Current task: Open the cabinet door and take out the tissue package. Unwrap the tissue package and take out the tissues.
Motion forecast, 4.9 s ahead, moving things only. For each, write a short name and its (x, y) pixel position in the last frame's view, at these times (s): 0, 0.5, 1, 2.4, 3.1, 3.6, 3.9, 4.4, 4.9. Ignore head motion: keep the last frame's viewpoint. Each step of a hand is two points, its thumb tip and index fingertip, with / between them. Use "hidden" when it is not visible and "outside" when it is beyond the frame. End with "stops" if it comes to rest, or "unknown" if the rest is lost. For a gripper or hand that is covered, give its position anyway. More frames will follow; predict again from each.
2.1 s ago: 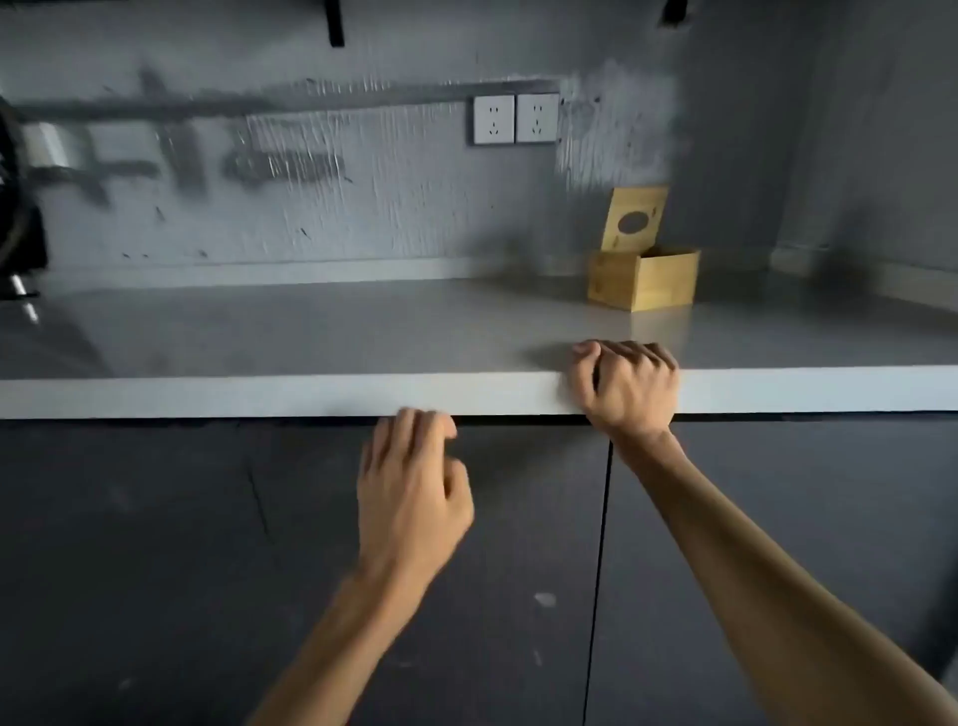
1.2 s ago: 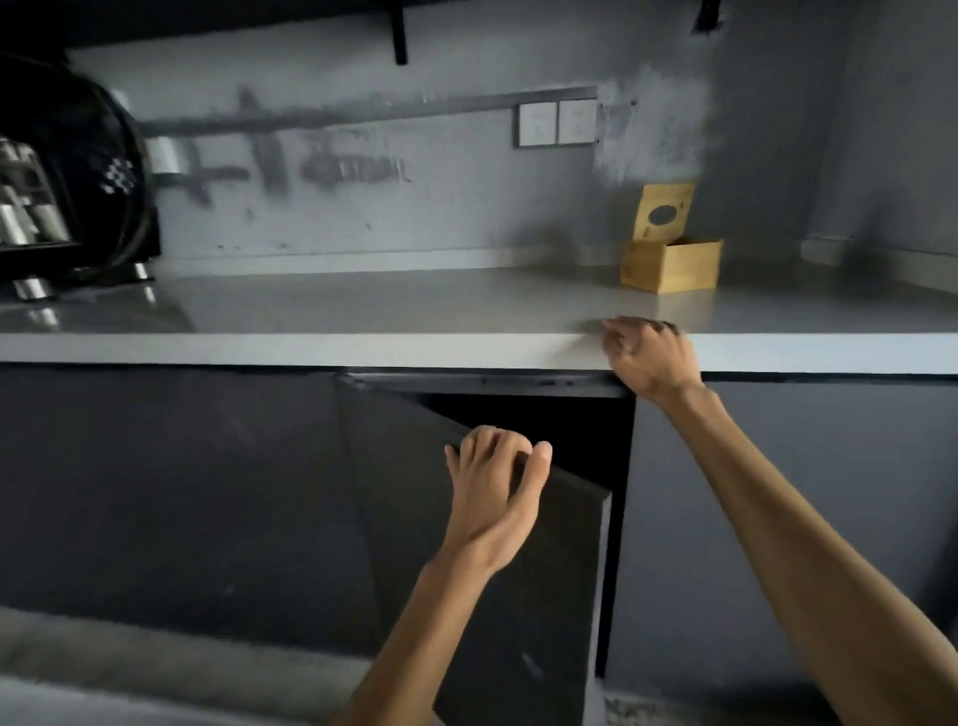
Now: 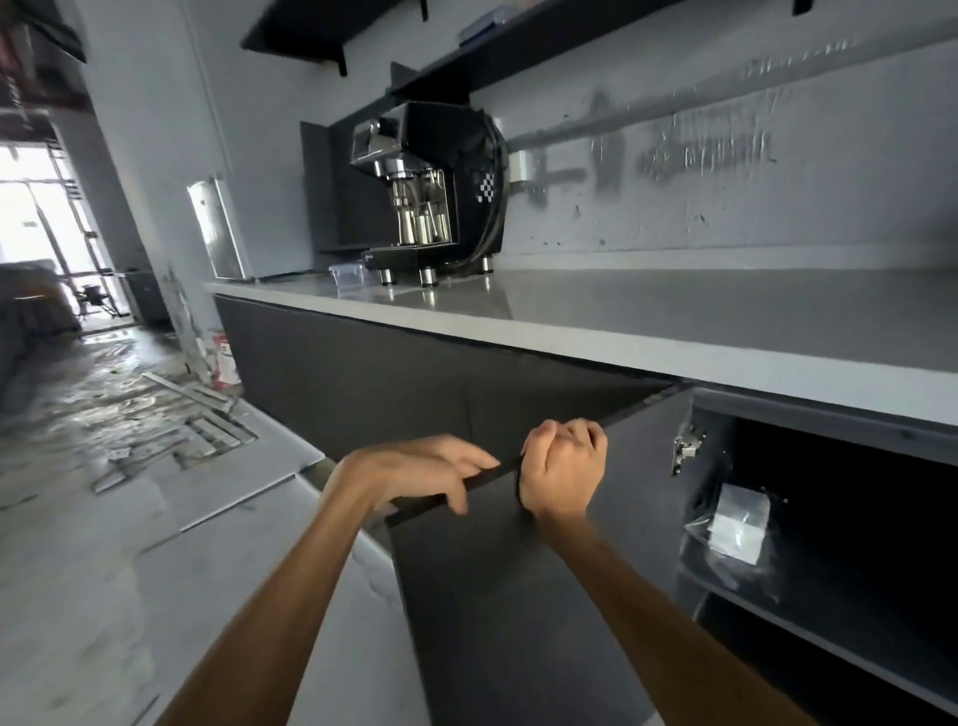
dark gray cabinet door: (539, 591) (569, 600) (545, 549) (669, 623) (917, 604) (893, 567) (863, 560) outside outside
clear plastic bag: (737, 534) (737, 534) (742, 536) outside outside outside outside outside outside
stack of white tissues: (739, 524) (739, 524) (745, 523) outside outside outside outside outside outside
left hand: (465, 503)/(503, 476) (643, 430)/(606, 426) (638, 425)/(600, 444) (699, 530)/(668, 480) (955, 451)/(851, 442) (951, 437)/(859, 434) outside/(864, 440) (872, 298)/(908, 309) outside
right hand: (554, 424)/(533, 454) (814, 537)/(805, 560) (766, 505)/(769, 531) outside outside outside outside outside outside

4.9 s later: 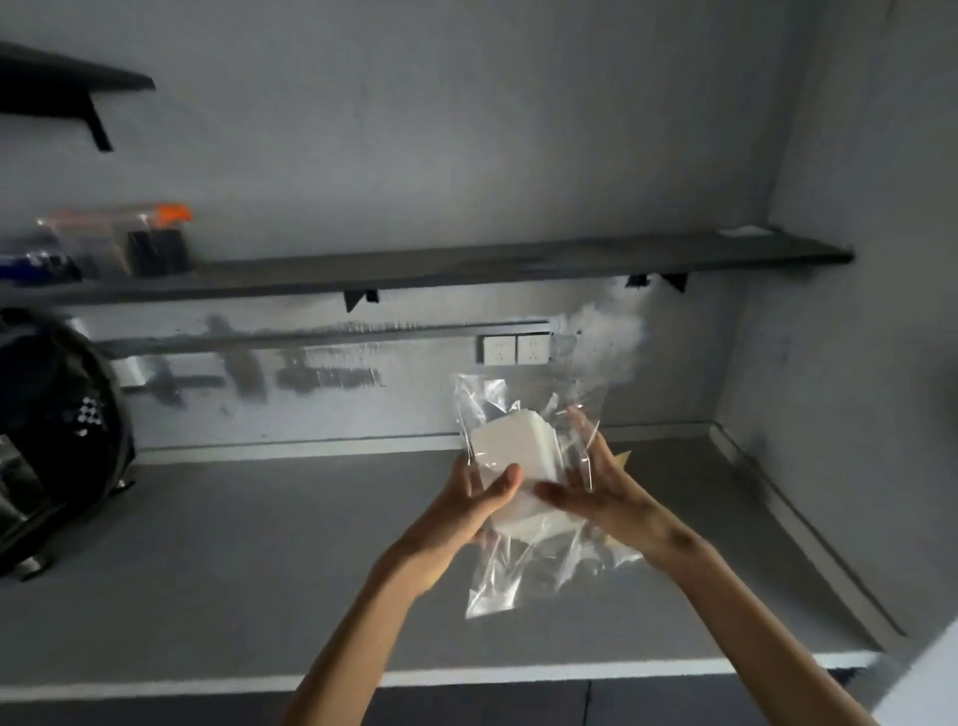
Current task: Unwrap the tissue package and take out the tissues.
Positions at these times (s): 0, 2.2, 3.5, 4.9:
clear plastic bag: (531, 491) (523, 457) (518, 550) (501, 559)
stack of white tissues: (522, 475) (530, 451) (520, 544) (506, 553)
left hand: (519, 472)/(511, 459) (489, 438)/(523, 450) (471, 591)/(472, 582) (458, 583)/(461, 566)
right hand: (546, 498)/(564, 409) (562, 450)/(564, 442) (486, 598)/(484, 581) (484, 552)/(481, 556)

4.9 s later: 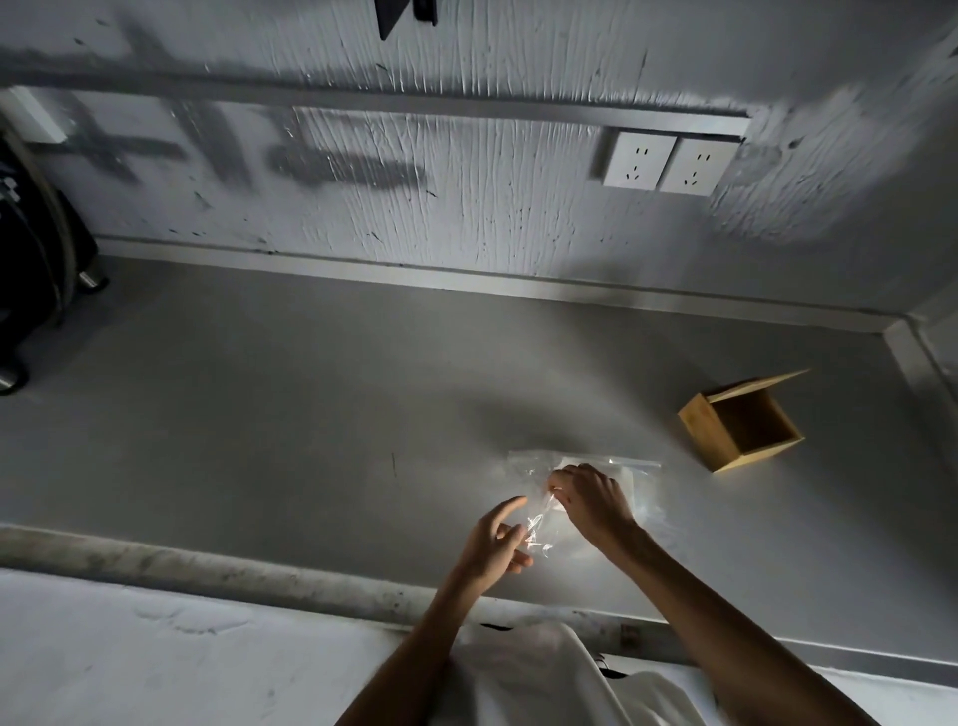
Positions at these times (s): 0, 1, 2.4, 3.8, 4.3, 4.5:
clear plastic bag: (584, 501) (577, 496) (592, 502) (620, 474) (665, 479) (639, 469)
stack of white tissues: (591, 494) (582, 492) (595, 505) (614, 500) (665, 501) (647, 514)
left hand: (522, 524)/(525, 496) (510, 509)/(526, 489) (522, 554)/(515, 525) (581, 454)/(598, 453) (558, 432)/(577, 425) (562, 445)/(573, 445)
right hand: (561, 486)/(553, 488) (582, 460)/(584, 460) (651, 441)/(649, 442) (677, 455)/(675, 438) (772, 463)/(760, 455) (743, 459)/(729, 460)

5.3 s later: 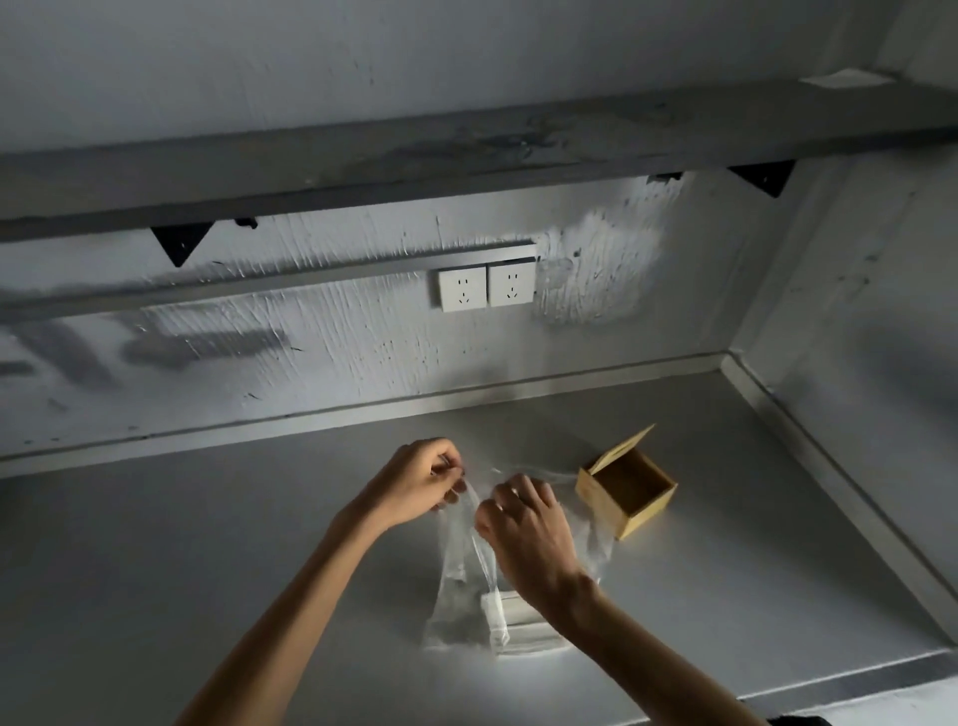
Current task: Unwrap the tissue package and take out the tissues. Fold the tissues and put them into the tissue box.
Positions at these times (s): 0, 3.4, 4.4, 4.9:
clear plastic bag: (509, 569) (506, 609) (487, 659) (495, 558)
stack of white tissues: (527, 623) (451, 602) (440, 660) (652, 523)
left hand: (455, 470)/(458, 478) (423, 579)/(438, 572) (372, 645)/(378, 644) (403, 610)/(411, 601)
right hand: (486, 554)/(484, 536) (455, 613)/(453, 576) (435, 655)/(443, 647) (641, 513)/(624, 500)

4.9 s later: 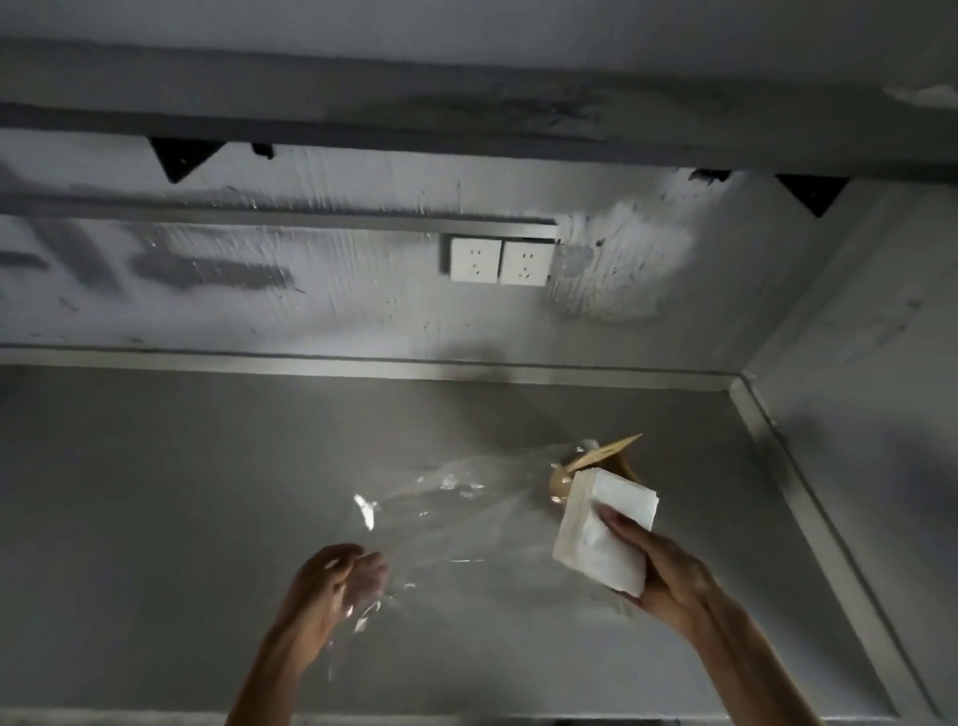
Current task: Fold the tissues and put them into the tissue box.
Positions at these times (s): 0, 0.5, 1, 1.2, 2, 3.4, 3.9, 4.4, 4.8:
clear plastic bag: (457, 531) (438, 547) (418, 563) stops
stack of white tissues: (606, 531) (671, 539) (724, 545) (736, 537) (686, 624) (668, 613) (617, 621) (629, 630) (640, 639)
wooden tissue box with lid: (596, 470) (596, 470) (596, 470) (596, 470) (596, 470) (617, 500) (615, 519) stops

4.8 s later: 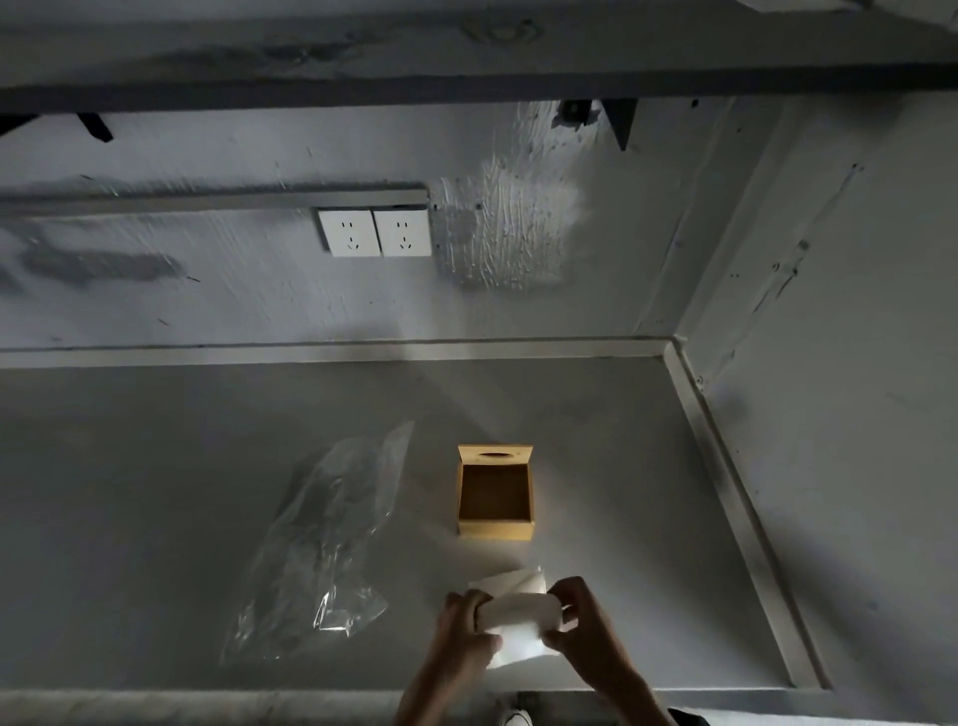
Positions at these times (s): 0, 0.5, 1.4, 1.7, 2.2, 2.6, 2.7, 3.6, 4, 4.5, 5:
folded white tissues: (518, 612) (631, 604) (630, 617) (641, 602) (538, 486) (491, 496) (491, 495) (500, 494) (498, 495) (495, 495) (491, 500)
left hand: (500, 647)/(499, 609) (592, 618)/(614, 589) (611, 634)/(620, 583) (560, 566)/(550, 529) (475, 453)/(480, 444) (467, 440)/(476, 442) (463, 441)/(473, 444) (467, 436)/(475, 434) (463, 435)/(474, 437) (472, 439)/(479, 430) (478, 429)/(481, 433)
right hand: (546, 648)/(548, 605) (652, 647)/(658, 558) (629, 682)/(629, 594) (646, 622)/(648, 574) (531, 490)/(528, 456) (492, 498)/(471, 462) (493, 498)/(471, 466) (495, 482)/(487, 465) (486, 482)/(490, 475) (498, 491)/(484, 472) (489, 509)/(476, 479)

